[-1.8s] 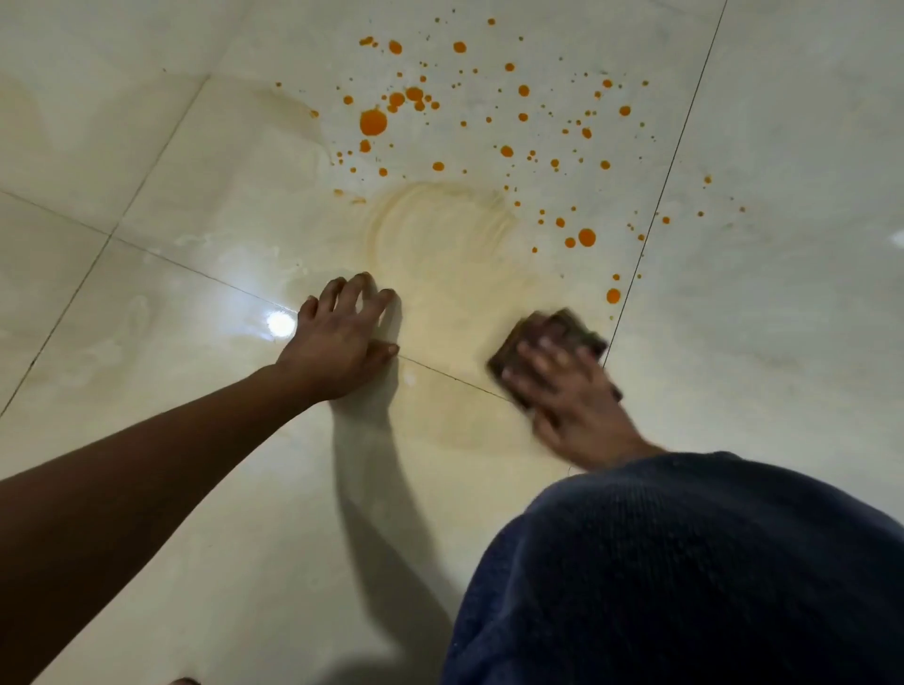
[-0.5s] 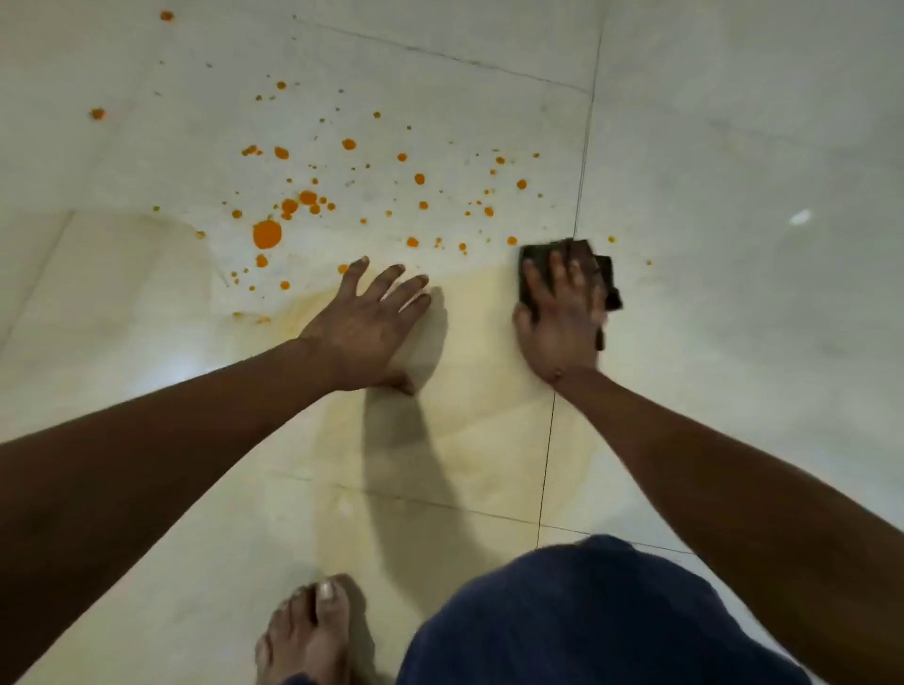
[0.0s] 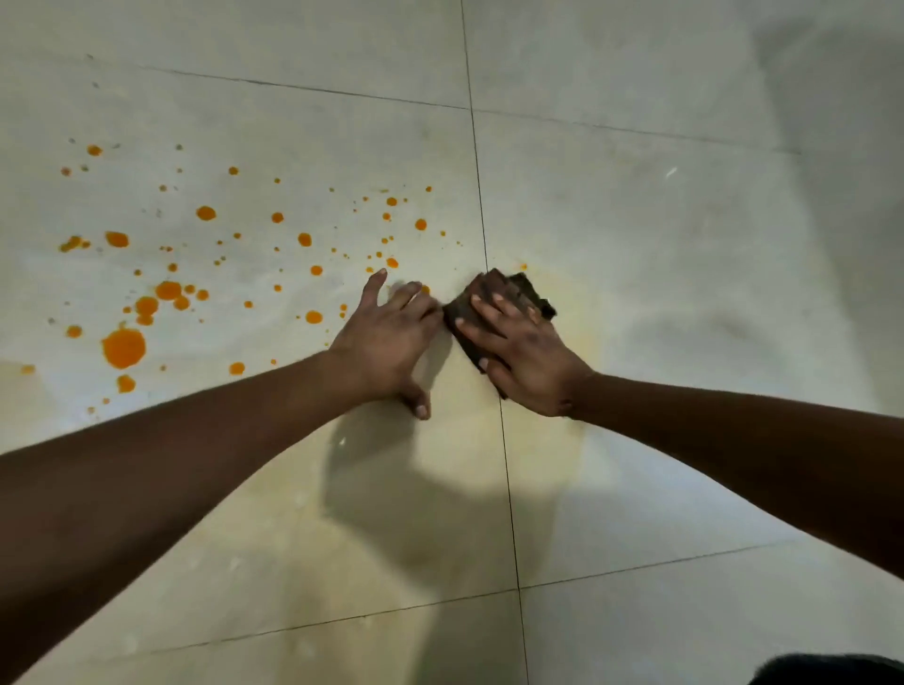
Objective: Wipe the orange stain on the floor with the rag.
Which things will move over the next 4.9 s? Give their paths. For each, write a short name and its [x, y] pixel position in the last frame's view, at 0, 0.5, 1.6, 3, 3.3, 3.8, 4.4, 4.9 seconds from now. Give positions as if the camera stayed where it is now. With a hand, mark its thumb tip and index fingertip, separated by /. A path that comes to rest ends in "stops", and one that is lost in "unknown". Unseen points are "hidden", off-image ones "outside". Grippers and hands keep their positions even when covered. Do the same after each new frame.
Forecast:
dark brown rag: [499, 322] [496, 237] [392, 247] [130, 440] [296, 496] [190, 576] [152, 541] [112, 589]
left hand: [431, 411]/[438, 303] [437, 397]/[436, 290] [213, 447]/[91, 341] outside outside outside [186, 531]/[108, 495] [146, 599]/[84, 541]
right hand: [483, 355]/[460, 316] [455, 262]/[458, 220] [350, 282]/[347, 234] [127, 505]/[71, 461] [287, 566]/[236, 511] [175, 666]/[115, 618] [222, 448]/[209, 407] [233, 432]/[213, 404]

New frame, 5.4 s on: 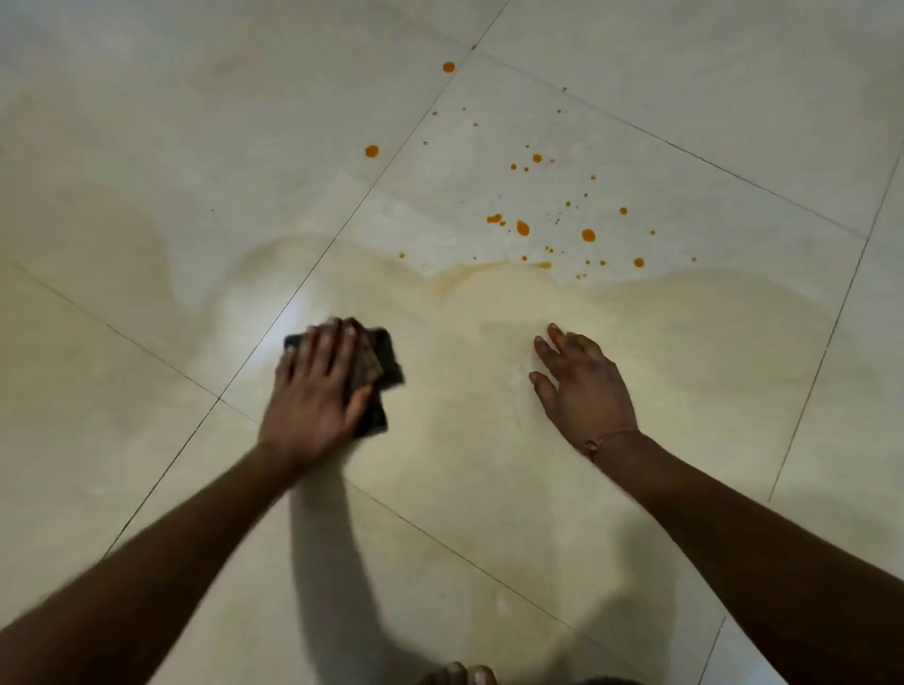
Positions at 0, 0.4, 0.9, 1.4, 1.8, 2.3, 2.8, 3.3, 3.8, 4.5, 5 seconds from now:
dark brown rag: [345, 374] [414, 312] [471, 331] [521, 329] [549, 231] [484, 228] [454, 248] [451, 238] [458, 162] [337, 140] [451, 72]
left hand: [365, 383]/[347, 329] [426, 325]/[417, 268] [486, 352]/[485, 292] [413, 287]/[396, 243] [414, 287]/[396, 245] [415, 287]/[396, 248] [341, 215]/[315, 185] [326, 213]/[312, 188] [329, 217]/[313, 195] [325, 211]/[310, 189] [362, 183]/[335, 191]
right hand: [540, 380]/[545, 354] [557, 369]/[550, 350] [559, 349]/[550, 332] [481, 323]/[495, 276] [505, 215]/[541, 181] [441, 226]/[461, 176] [412, 254]/[417, 200] [417, 260]/[401, 209] [426, 187]/[417, 137] [313, 168]/[278, 140] [423, 91]/[393, 63]

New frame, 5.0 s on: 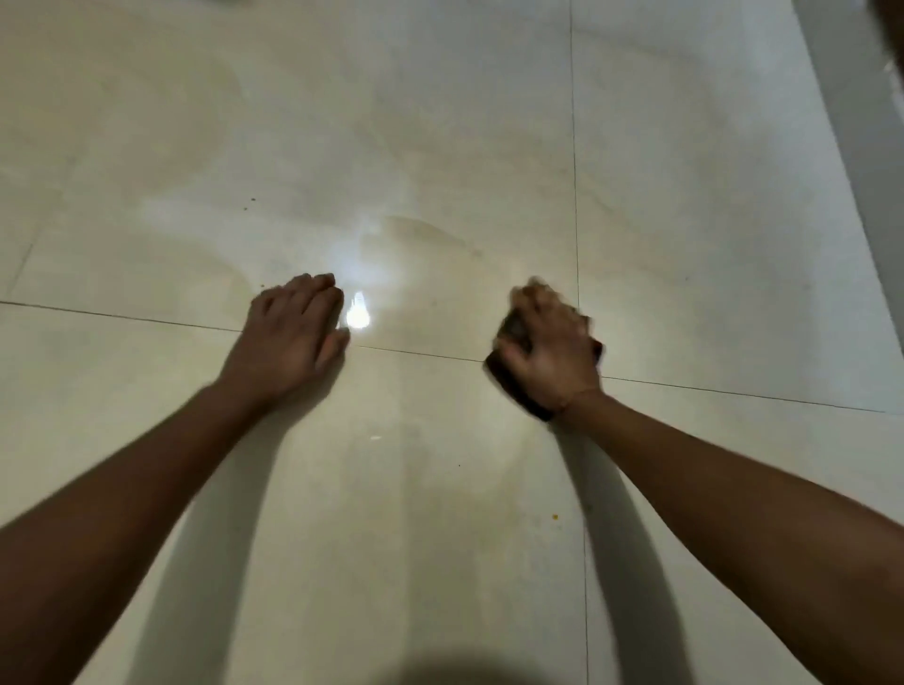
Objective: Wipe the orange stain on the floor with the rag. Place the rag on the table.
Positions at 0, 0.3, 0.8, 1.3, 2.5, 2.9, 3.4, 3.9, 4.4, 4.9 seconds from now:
dark brown rag: [541, 360] [459, 464] [535, 416] [382, 436] [485, 424] hidden hidden outside [336, 238] [268, 309]
left hand: [342, 334]/[333, 306] [276, 371]/[260, 336] [296, 371]/[230, 346] [251, 414]/[223, 381] [407, 388]/[424, 426] unknown
right hand: [500, 342]/[518, 295] [408, 457]/[423, 385] [496, 386]/[531, 346] [332, 430]/[354, 363] [498, 306]/[480, 384] unknown

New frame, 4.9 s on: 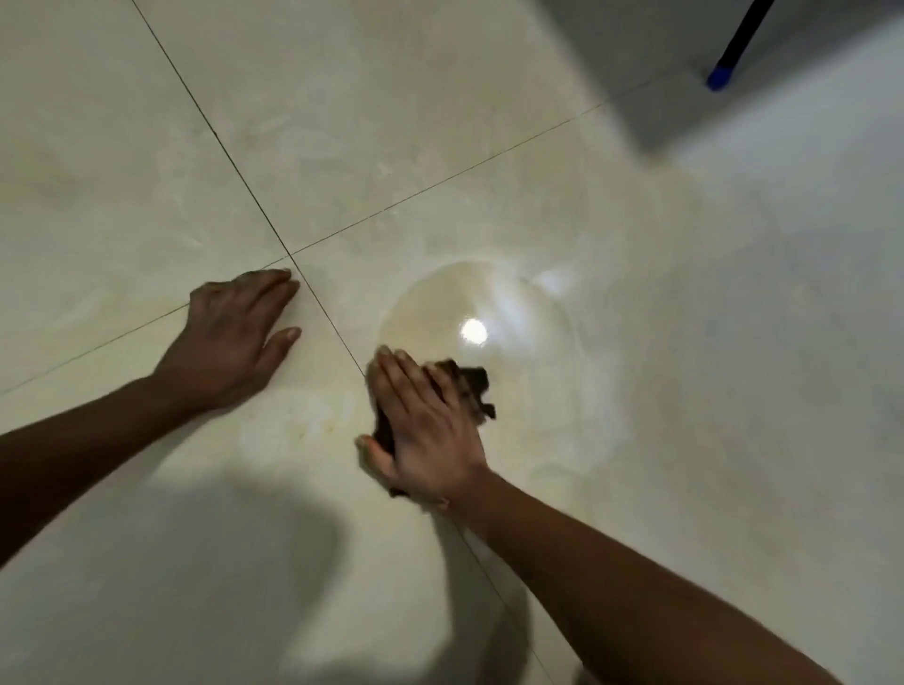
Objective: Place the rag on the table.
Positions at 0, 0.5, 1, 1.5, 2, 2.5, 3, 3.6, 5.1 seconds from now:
dark brown rag: [429, 424] [440, 427] [414, 392] [294, 305] [263, 244] [490, 249] [437, 238] [532, 385] hidden
left hand: [296, 331]/[292, 288] [283, 326]/[277, 275] [111, 362]/[83, 321] [94, 365]/[76, 322] [92, 371]/[72, 331] [329, 273]/[297, 229] [334, 267]/[312, 228] [395, 323]/[361, 297] unknown
right hand: [371, 438]/[385, 365] [384, 451]/[389, 373] [353, 413]/[361, 336] [225, 318]/[238, 248] [187, 252]/[209, 195] [440, 221]/[472, 186] [380, 234]/[394, 183] [504, 349]/[503, 337] unknown

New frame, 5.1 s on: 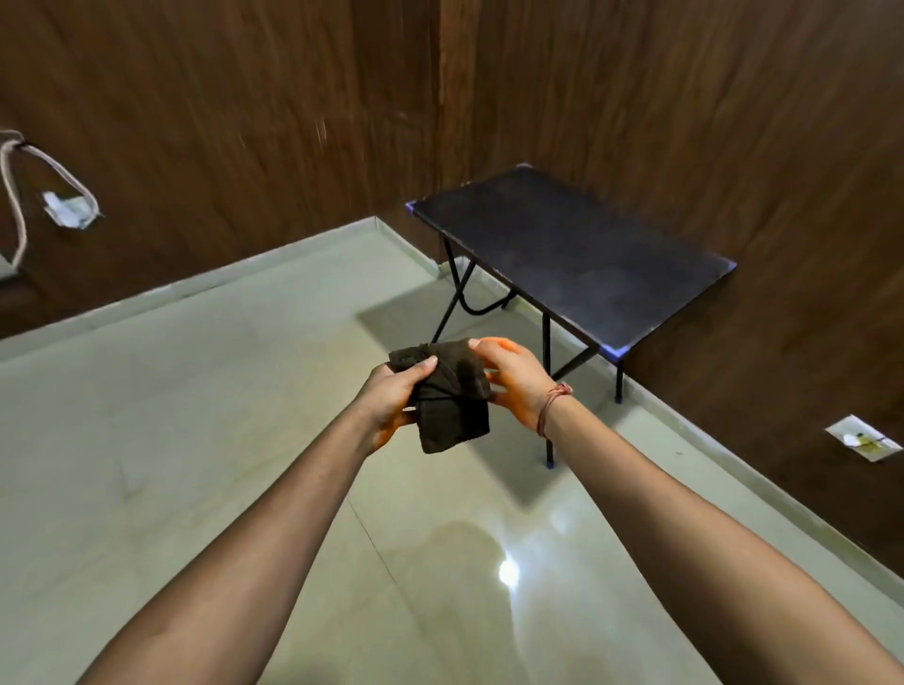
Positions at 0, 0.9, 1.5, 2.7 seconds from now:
dark brown rag: [445, 393] [438, 214] [462, 195] [596, 263]
left hand: [438, 362]/[445, 363] [435, 185]/[432, 206] [459, 183]/[466, 179] [516, 245]/[517, 249]
right hand: [466, 346]/[466, 346] [451, 195]/[447, 191] [474, 188]/[471, 184] [586, 263]/[587, 263]

